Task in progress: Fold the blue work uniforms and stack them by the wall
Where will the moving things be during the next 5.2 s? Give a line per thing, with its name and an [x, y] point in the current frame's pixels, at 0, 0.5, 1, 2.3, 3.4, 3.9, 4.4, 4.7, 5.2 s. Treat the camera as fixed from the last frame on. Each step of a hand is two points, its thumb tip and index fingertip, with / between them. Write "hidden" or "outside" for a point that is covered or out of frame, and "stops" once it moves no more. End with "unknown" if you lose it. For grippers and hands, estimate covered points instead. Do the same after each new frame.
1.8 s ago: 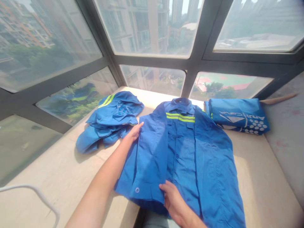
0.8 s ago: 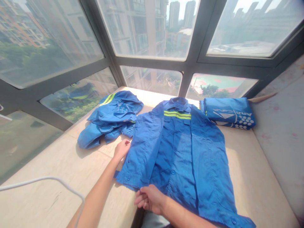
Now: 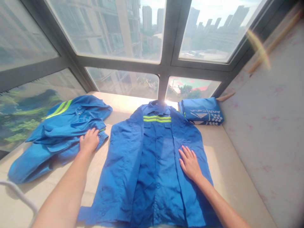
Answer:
blue work jacket with yellow reflective stripes: [156, 165] [155, 153] [155, 158] [149, 156] [149, 162] [149, 161] [150, 163] [149, 164] [140, 161]
left hand: [96, 135]/[99, 130] [131, 158]/[131, 149] [133, 158]/[132, 149] [125, 140]/[124, 133] [221, 225]/[210, 200] [214, 212]/[205, 208] [204, 211]/[204, 204] [191, 207]/[188, 183] [150, 202]/[149, 188]
right hand: [180, 159]/[178, 150] [175, 146]/[173, 140] [180, 149]/[179, 143] [172, 126]/[171, 120] [187, 127]/[188, 130] [189, 128]/[186, 128] [193, 128]/[186, 129] [182, 122]/[183, 124] [156, 126]/[155, 127]

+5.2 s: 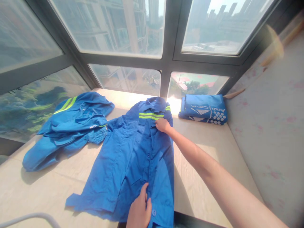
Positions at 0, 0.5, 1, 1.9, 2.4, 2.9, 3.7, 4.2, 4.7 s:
blue work jacket with yellow reflective stripes: [139, 158] [138, 159] [139, 157] [152, 154] [156, 156] [154, 157] [153, 146] [152, 146] [151, 146]
left hand: [146, 199]/[147, 185] [151, 201]/[151, 191] [150, 190]/[155, 175] [185, 172]/[182, 158] [127, 174]/[123, 164] [121, 190]/[120, 180] [123, 123]/[123, 126] [121, 126]/[121, 126] [118, 135]/[114, 131]
right hand: [157, 125]/[156, 125] [158, 122]/[158, 123] [165, 119]/[161, 116] [168, 114]/[167, 109] [166, 130]/[168, 123] [123, 124]/[125, 123] [138, 109]/[140, 106] [141, 106]/[141, 106] unknown

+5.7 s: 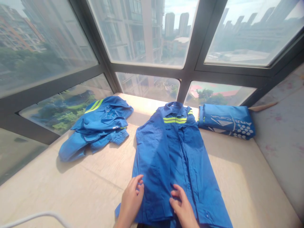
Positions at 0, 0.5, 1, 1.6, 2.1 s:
blue work jacket with yellow reflective stripes: [172, 165] [174, 155] [172, 151] [171, 154] [172, 160]
right hand: [170, 198]/[172, 187] [163, 188]/[165, 175] [162, 179]/[161, 180] [160, 169]/[157, 168] [165, 197]/[164, 192]

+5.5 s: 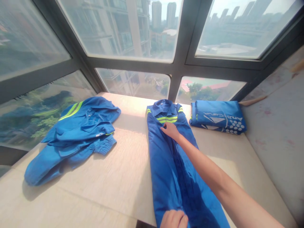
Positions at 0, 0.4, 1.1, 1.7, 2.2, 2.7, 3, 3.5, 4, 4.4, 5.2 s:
blue work jacket with yellow reflective stripes: [177, 161] [177, 160] [172, 152] [177, 157] [177, 162] [177, 164] [178, 163] [183, 172] [181, 171] [183, 174] [186, 182]
right hand: [162, 128]/[163, 128] [158, 129]/[154, 126] [146, 122]/[145, 115] [176, 124]/[168, 122] unknown

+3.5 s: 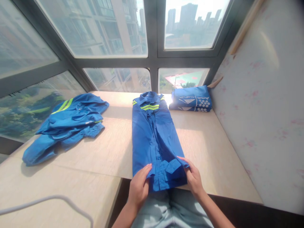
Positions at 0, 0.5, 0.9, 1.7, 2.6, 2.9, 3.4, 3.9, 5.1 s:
blue work jacket with yellow reflective stripes: [156, 139] [156, 141] [158, 143] [158, 146] [157, 135] [157, 135] [158, 134] [158, 134] [158, 139]
left hand: [145, 179]/[153, 168] [153, 192]/[158, 183] [145, 190]/[154, 184] [151, 146]/[156, 136] [140, 138]/[147, 137] [144, 139]/[147, 139] [146, 128]/[144, 128] [142, 129]/[140, 127] [147, 128]/[145, 122]
right hand: [185, 168]/[177, 159] [180, 189]/[167, 176] [173, 187]/[163, 179] [165, 187]/[163, 185] [155, 124]/[156, 123] [155, 122]/[155, 121] [176, 123]/[177, 124] [172, 124]/[171, 121] [164, 124]/[162, 119]

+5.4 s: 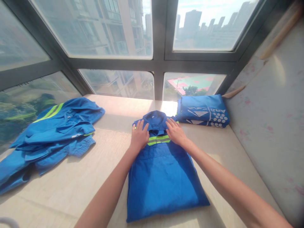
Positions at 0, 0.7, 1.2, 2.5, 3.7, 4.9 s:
blue work jacket with yellow reflective stripes: [162, 165] [163, 162] [162, 164] [169, 164] [165, 143] [170, 155]
left hand: [148, 132]/[149, 124] [136, 152]/[142, 145] [129, 169]/[143, 166] [137, 170]/[142, 165] [163, 143]/[162, 131] [140, 159]/[139, 157]
right hand: [167, 129]/[165, 122] [183, 142]/[177, 138] [196, 174]/[182, 169] [200, 160]/[198, 159] [170, 139]/[168, 129] [206, 160]/[203, 159]

